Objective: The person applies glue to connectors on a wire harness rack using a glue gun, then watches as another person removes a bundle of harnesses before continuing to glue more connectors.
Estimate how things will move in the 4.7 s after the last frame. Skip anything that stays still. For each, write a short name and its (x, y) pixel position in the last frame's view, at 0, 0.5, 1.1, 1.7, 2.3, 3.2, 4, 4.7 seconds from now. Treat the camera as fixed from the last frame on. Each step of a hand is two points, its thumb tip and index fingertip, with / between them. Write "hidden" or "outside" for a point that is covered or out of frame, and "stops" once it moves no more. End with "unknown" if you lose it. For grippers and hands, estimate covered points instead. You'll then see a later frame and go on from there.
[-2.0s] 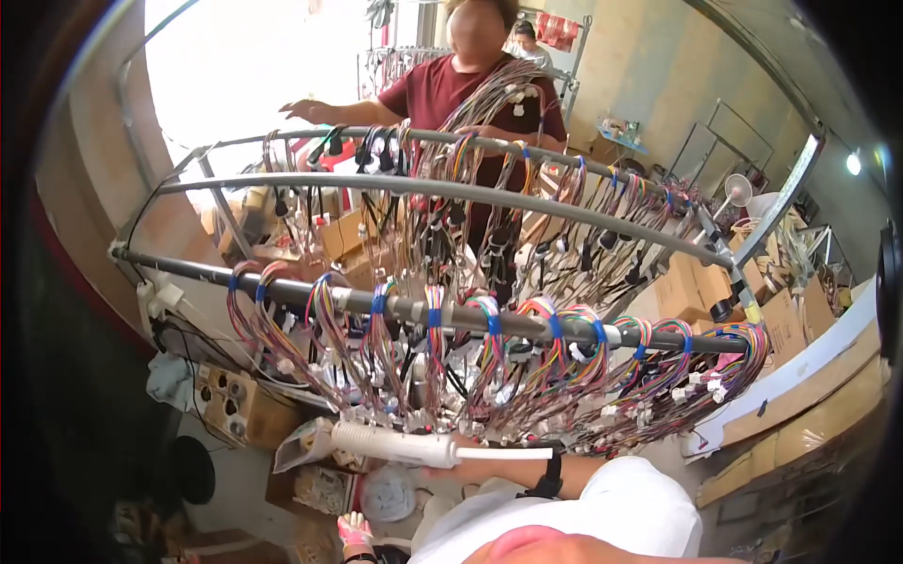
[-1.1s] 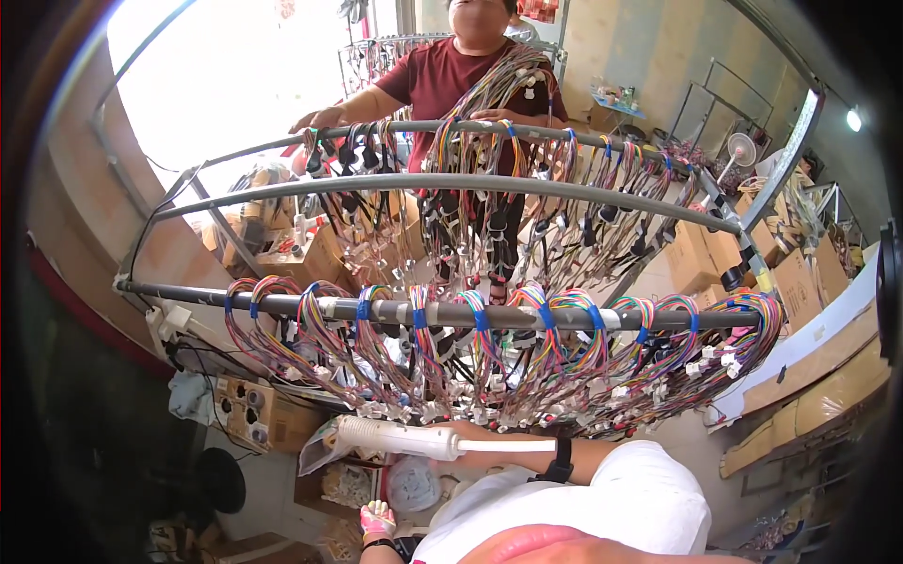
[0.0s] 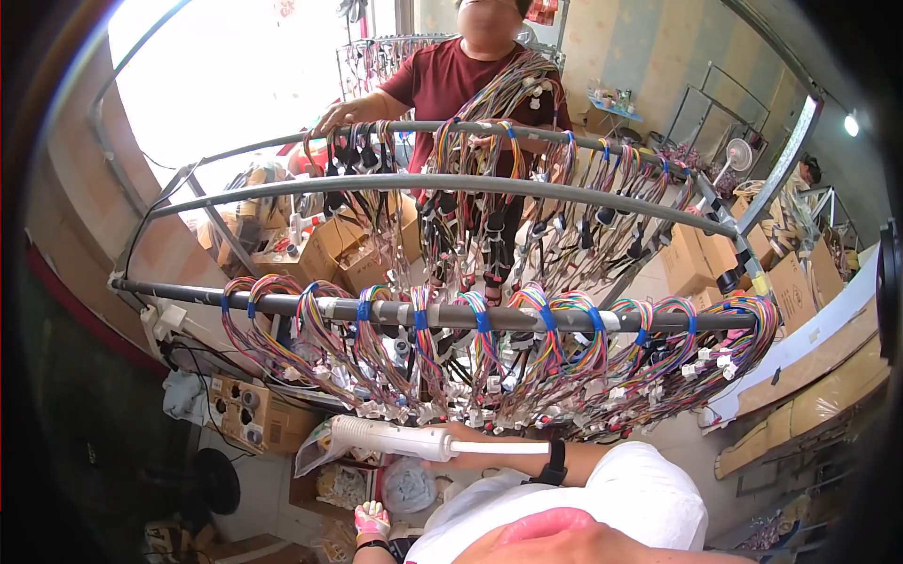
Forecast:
left hand: (358, 505)/(367, 501) (356, 506)/(364, 502) (357, 506)/(366, 501) (361, 505)/(366, 508) (359, 507)/(368, 503) (362, 509)/(372, 504) (363, 513)/(371, 508) (389, 511)/(381, 505)

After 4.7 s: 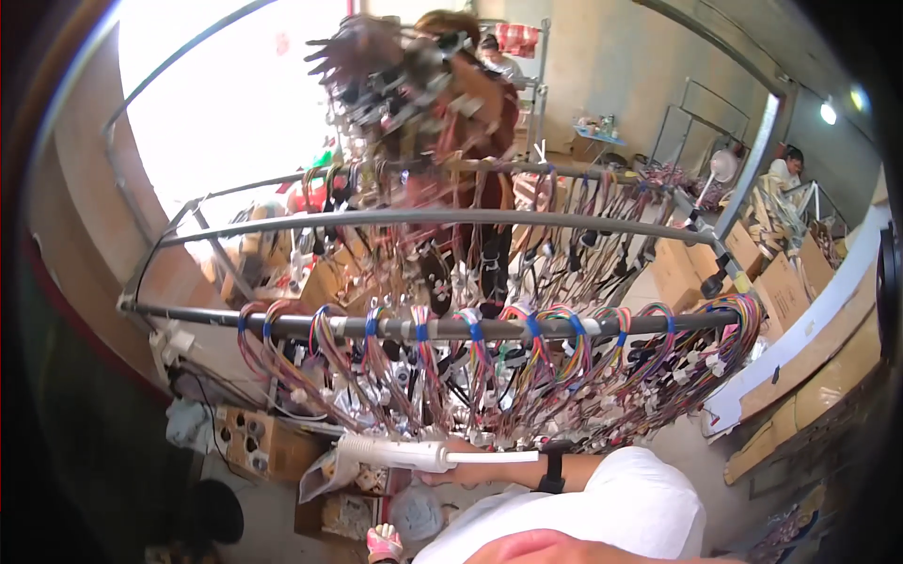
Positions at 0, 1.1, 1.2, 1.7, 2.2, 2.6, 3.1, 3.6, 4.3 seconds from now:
left hand: (398, 527)/(389, 522) (376, 516)/(383, 513) stops

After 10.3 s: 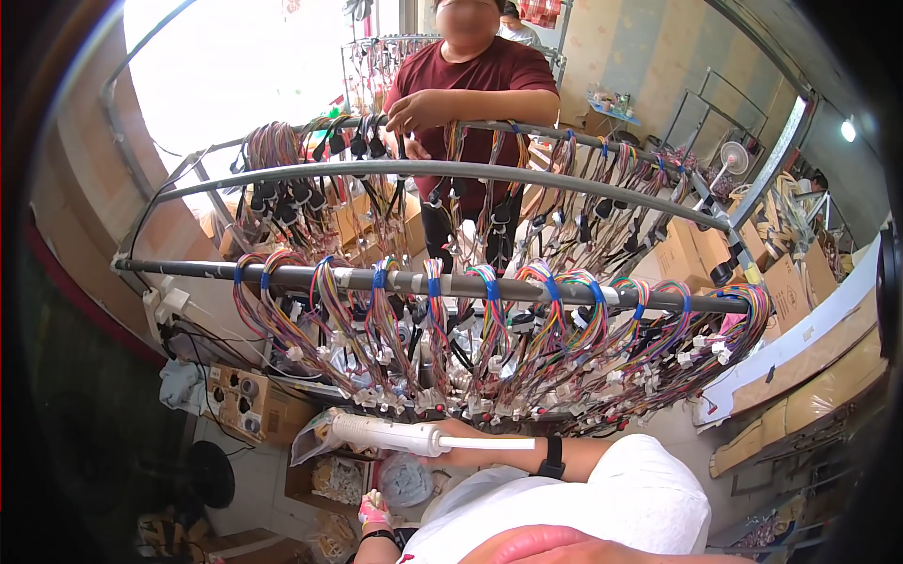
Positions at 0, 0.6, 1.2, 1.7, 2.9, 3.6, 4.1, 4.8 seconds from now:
white hot glue gun: (385, 434) (386, 435) (387, 431) (389, 430) (392, 430) (393, 431) (416, 432) (429, 418)
left hand: (363, 493)/(367, 490) (358, 496)/(367, 494) (356, 495)/(368, 489) (357, 494)/(370, 489) (360, 493)/(372, 487) (359, 493)/(373, 487) (341, 460)/(354, 456) (341, 396)/(353, 393)
right hand: (425, 462)/(411, 443) (425, 465)/(409, 442) (426, 459)/(411, 440) (428, 461)/(411, 436) (429, 462)/(418, 440) (432, 462)/(416, 441) (443, 464)/(430, 441) (445, 452)/(430, 431)

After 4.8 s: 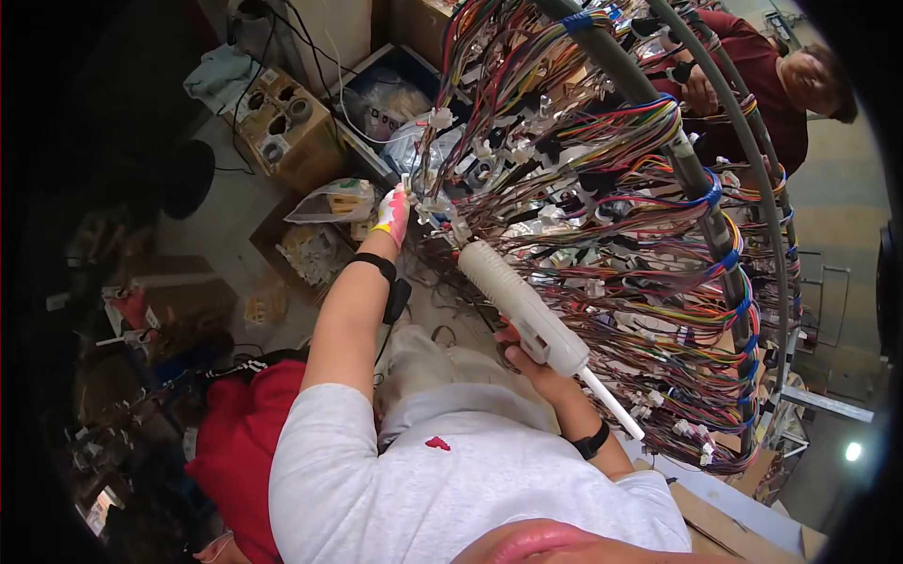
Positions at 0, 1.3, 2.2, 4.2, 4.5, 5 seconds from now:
white hot glue gun: (519, 306) (497, 302) (480, 308) (463, 272) stops
wire harness end with white connectors: (411, 186) (395, 174) (371, 190) (403, 223) stops
left hand: (401, 185)/(414, 190) (379, 171)/(390, 167) (361, 183)/(371, 180) (400, 238)/(396, 216) (404, 240)/(403, 217) (406, 238)/(406, 215)
right hand: (508, 352)/(509, 319) (496, 352)/(499, 322) (485, 358)/(488, 327) (452, 317)/(452, 286) stops

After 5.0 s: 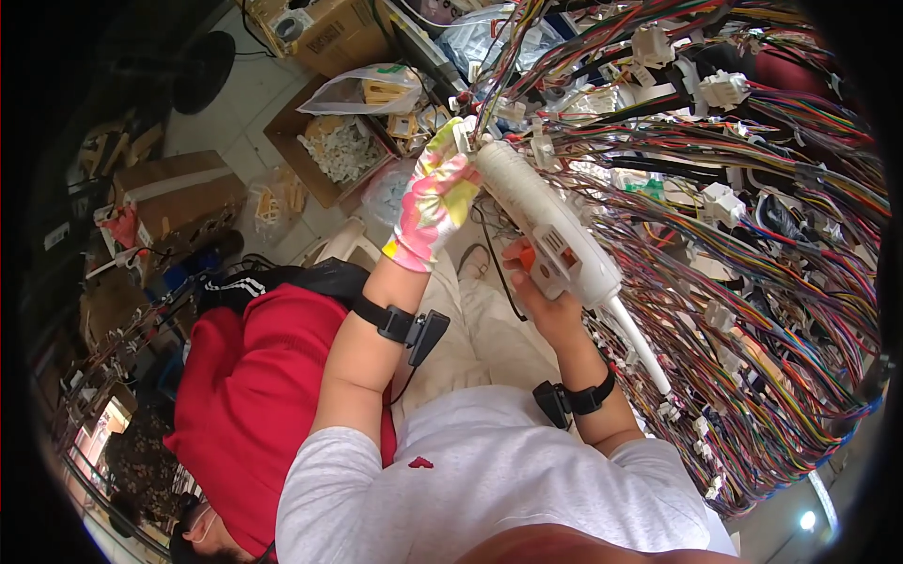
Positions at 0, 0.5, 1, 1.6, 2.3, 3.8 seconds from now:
white hot glue gun: (545, 221) (550, 227) (546, 230) (551, 229) (547, 227) (559, 233)
right hand: (516, 278)/(523, 243) (518, 278)/(525, 261) (515, 283)/(521, 262) (516, 281)/(524, 266) (515, 281)/(527, 257) (523, 290)/(533, 255)

